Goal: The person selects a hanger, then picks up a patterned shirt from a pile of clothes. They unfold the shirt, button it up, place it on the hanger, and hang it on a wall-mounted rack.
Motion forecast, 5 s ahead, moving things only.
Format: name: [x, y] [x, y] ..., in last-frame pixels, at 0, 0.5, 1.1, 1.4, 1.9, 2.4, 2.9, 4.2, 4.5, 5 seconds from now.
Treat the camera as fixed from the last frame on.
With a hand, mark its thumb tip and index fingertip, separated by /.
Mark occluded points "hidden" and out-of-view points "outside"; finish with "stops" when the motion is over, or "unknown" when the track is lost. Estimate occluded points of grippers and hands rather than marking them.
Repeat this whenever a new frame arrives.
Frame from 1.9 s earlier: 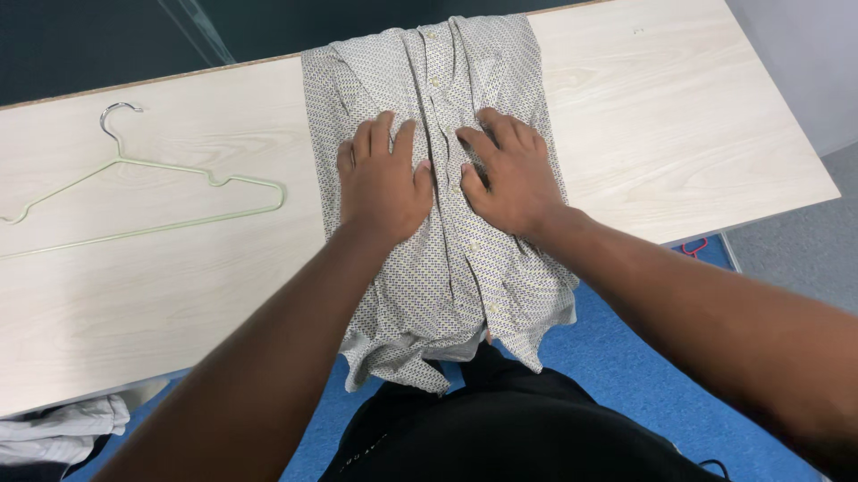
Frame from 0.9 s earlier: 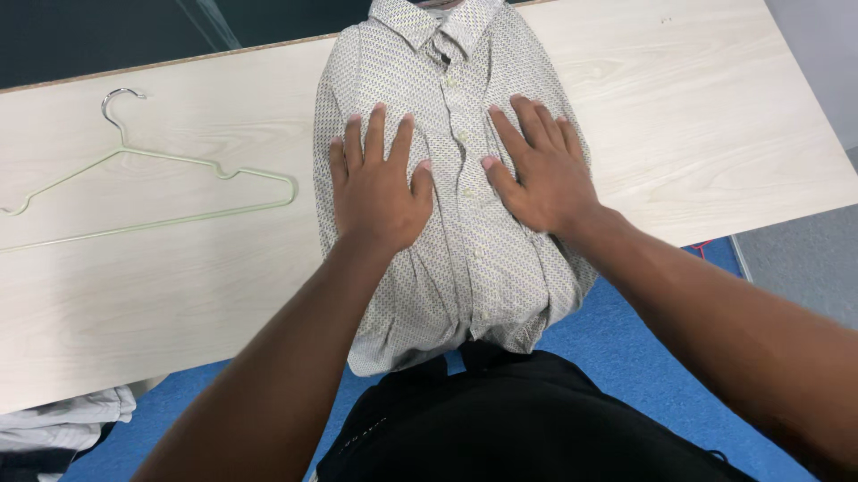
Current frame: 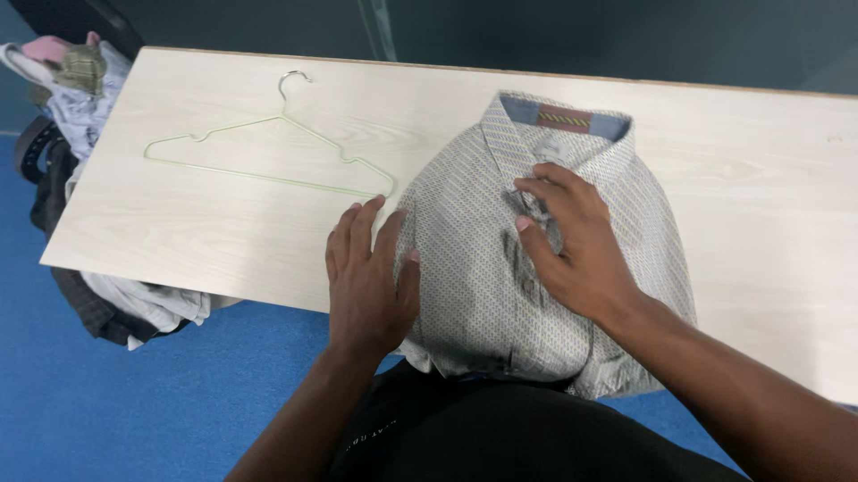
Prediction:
patterned gray button-up shirt: [526, 268] [526, 268] [526, 268] [526, 268] [526, 268] [576, 274] [581, 278] [575, 266] [570, 263] [563, 282]
light green wire hanger: [275, 147] [275, 147] [279, 132] [345, 117] [536, 123] [623, 179] [645, 190] [782, 178] [772, 169] [706, 188]
left hand: [413, 257]/[399, 212] [323, 213]/[303, 178] [306, 192]/[292, 154] [340, 177]/[347, 155] [483, 166]/[489, 159] [575, 198]/[598, 206] [627, 208]/[628, 212] [560, 112]/[565, 115] [562, 95]/[566, 92] [574, 115]/[573, 117]
right hand: [521, 224]/[518, 184] [369, 183]/[370, 157] [377, 144]/[376, 150] [455, 143]/[448, 145] [669, 147]/[654, 152] [648, 148]/[643, 161] [671, 171]/[674, 176] [817, 160]/[809, 159] [803, 154]/[790, 153] [748, 178]/[733, 169]

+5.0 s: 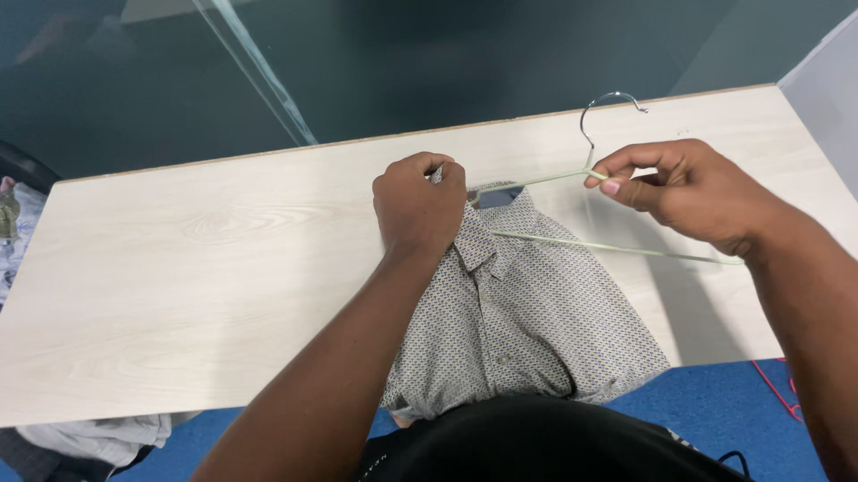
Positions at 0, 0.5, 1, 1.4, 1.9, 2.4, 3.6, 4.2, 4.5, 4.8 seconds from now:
patterned gray button-up shirt: [503, 315] [502, 327] [469, 360] [429, 425] [325, 448] outside outside outside outside outside
light green wire hanger: [579, 208] [556, 257] [495, 379] outside outside outside outside outside outside outside
left hand: [449, 171]/[453, 171] [463, 215]/[466, 212] [404, 350]/[410, 334] outside outside outside outside outside outside outside
right hand: [610, 191]/[600, 185] [579, 236]/[568, 233] [505, 366]/[508, 369] outside outside outside outside outside outside outside

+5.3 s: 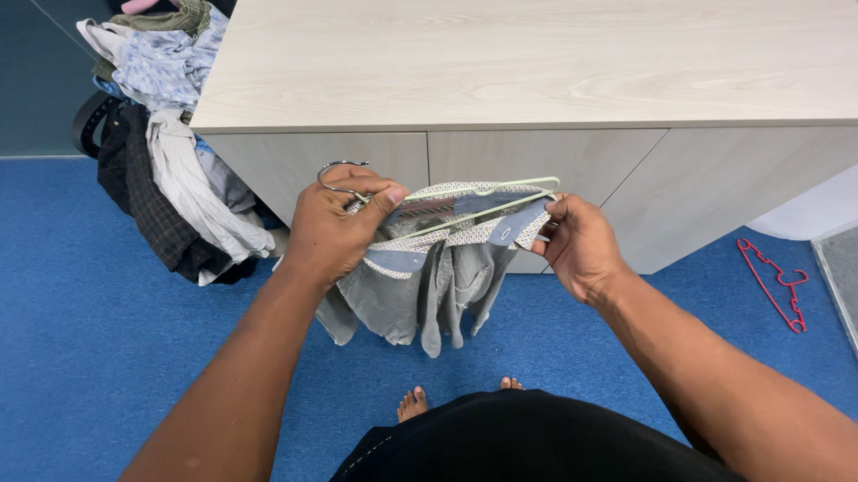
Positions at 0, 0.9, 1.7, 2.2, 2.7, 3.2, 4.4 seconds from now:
patterned gray button-up shirt: [429, 265] [420, 272] [434, 281] [428, 286] [458, 278] [469, 271] [420, 275]
light green wire hanger: [399, 218] [406, 218] [417, 225] [428, 209] [454, 226] [449, 213] [383, 212]
left hand: [403, 192]/[398, 194] [414, 212]/[398, 212] [441, 211]/[436, 211] [447, 205]/[454, 176] [433, 192]/[428, 154] [448, 181]/[444, 184] [372, 174]/[356, 147]
right hand: [552, 199]/[533, 200] [559, 204]/[553, 229] [523, 205]/[538, 218] [479, 207]/[476, 198] [500, 221]/[495, 215] [572, 187]/[545, 165] [471, 193]/[481, 192]

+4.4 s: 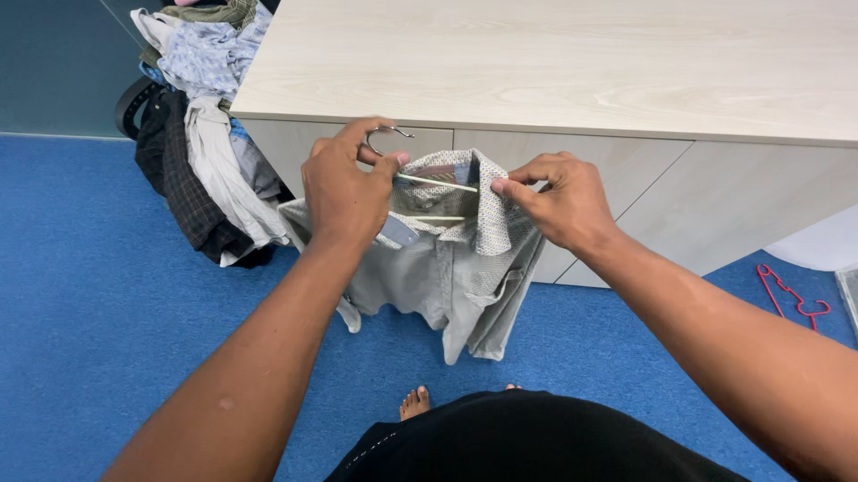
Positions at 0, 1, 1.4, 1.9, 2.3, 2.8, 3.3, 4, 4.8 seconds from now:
light green wire hanger: [409, 197] [429, 204] [410, 193] [403, 209] [405, 193] [411, 200] [385, 198] [419, 202] [456, 183]
left hand: [402, 160]/[389, 133] [430, 173]/[420, 175] [401, 163]/[393, 162] [409, 176]/[398, 177] [397, 166]/[394, 167] [401, 174]/[402, 177] [371, 171]/[370, 175] [416, 174]/[416, 173] [383, 188]/[369, 161]
right hand: [495, 186]/[503, 186] [581, 209]/[560, 205] [564, 223]/[570, 223] [544, 201]/[536, 190] [531, 193]/[527, 187] [566, 182]/[554, 168] [551, 199]/[539, 203] [473, 175]/[468, 174] [461, 164]/[467, 164]

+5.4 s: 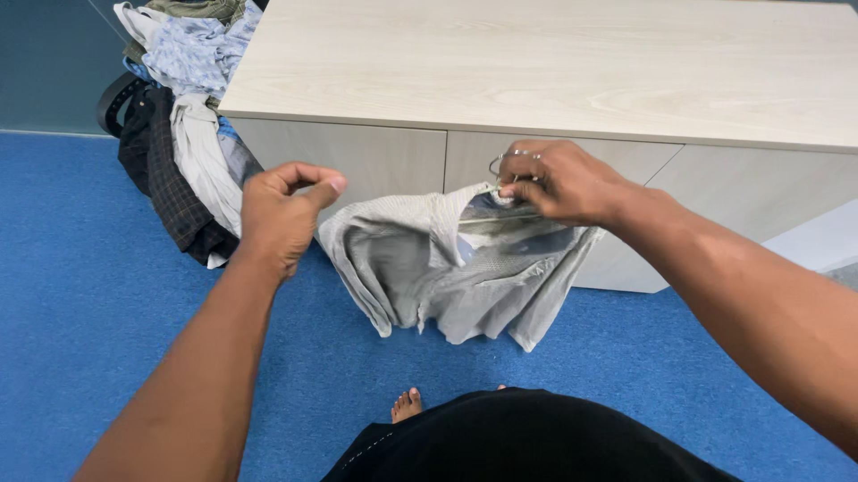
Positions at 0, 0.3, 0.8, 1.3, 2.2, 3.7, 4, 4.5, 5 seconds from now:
patterned gray button-up shirt: [456, 265] [474, 269] [488, 266] [474, 268] [488, 242] [484, 249] [461, 234] [435, 243] [361, 300]
light green wire hanger: [499, 204] [515, 208] [550, 206] [548, 211] [549, 172] [495, 163] [458, 142] [396, 159] [316, 224]
left hand: [342, 181]/[340, 179] [363, 225]/[362, 213] [401, 233]/[394, 259] [359, 187]/[352, 196] [359, 180]/[361, 180] [470, 160]/[465, 145] [427, 136]/[421, 126] [363, 154]/[362, 138] [277, 226]/[270, 215]
right hand: [505, 188]/[509, 186] [523, 194]/[526, 190] [560, 190]/[562, 183] [559, 193]/[559, 189] [561, 151]/[560, 147] [508, 137]/[506, 137] [582, 162]/[553, 139] [523, 123]/[509, 115] [409, 210]/[389, 179]

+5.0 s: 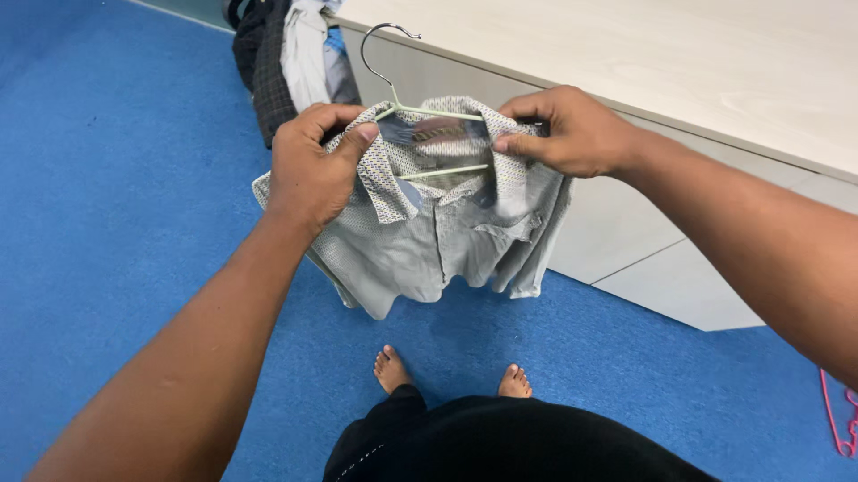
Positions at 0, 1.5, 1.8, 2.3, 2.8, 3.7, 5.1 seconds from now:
patterned gray button-up shirt: [429, 221] [78, 148] [16, 109] outside outside outside outside
light green wire hanger: [409, 138] [32, 116] outside outside outside outside outside
left hand: [376, 129]/[371, 118] outside outside outside outside outside outside
right hand: [499, 148]/[486, 114] [111, 78]/[85, 72] [50, 56]/[28, 51] outside outside outside outside

